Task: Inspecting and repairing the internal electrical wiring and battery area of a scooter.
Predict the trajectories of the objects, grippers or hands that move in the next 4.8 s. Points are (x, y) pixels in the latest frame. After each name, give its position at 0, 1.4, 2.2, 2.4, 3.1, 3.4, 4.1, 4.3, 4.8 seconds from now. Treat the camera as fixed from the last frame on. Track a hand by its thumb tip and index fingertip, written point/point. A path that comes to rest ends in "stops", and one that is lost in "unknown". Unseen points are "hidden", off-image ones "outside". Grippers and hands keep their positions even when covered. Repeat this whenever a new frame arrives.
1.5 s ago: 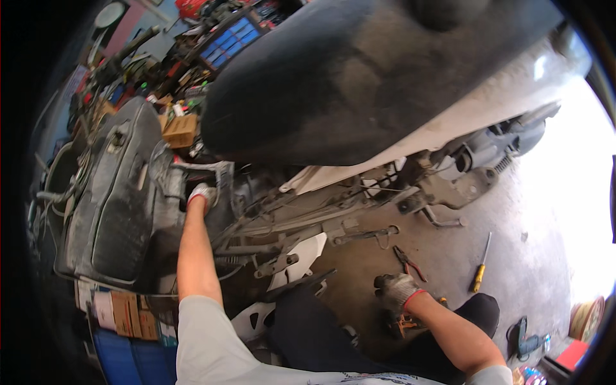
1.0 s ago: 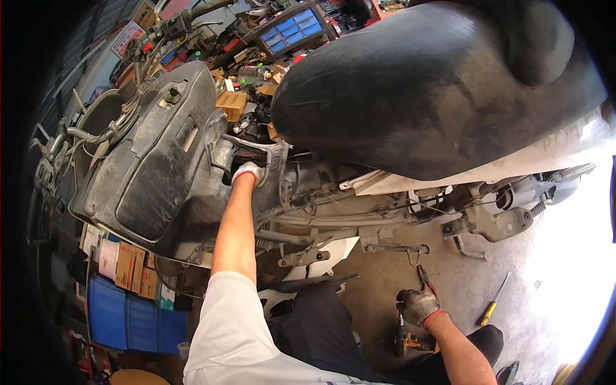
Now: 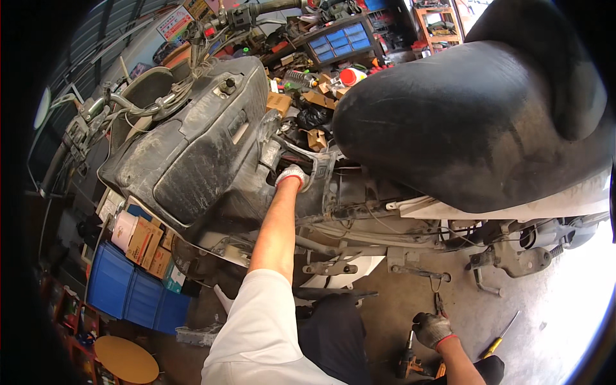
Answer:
small brass-colored metal part: hidden hidden hidden hidden (355, 252) (400, 309) (386, 322) (390, 316) (400, 333)
small black part: (419, 320) (419, 320) (422, 319) (417, 317) (419, 314) (420, 313) (431, 322) stops
left hand: (304, 175)/(297, 175) (305, 174)/(296, 173) (311, 168)/(296, 166) (303, 166)/(287, 160) (360, 256)/(350, 242) (404, 318)/(398, 304) (393, 333)/(391, 326) (397, 325)/(396, 318) (315, 196)/(312, 193)
right hand: (416, 326)/(418, 321) (417, 326)/(419, 322) (419, 326)/(422, 322) (415, 326)/(418, 321) (418, 321)/(420, 318) (417, 321)/(419, 319) (425, 331)/(427, 325) (429, 328)/(431, 323) (427, 326)/(430, 322)

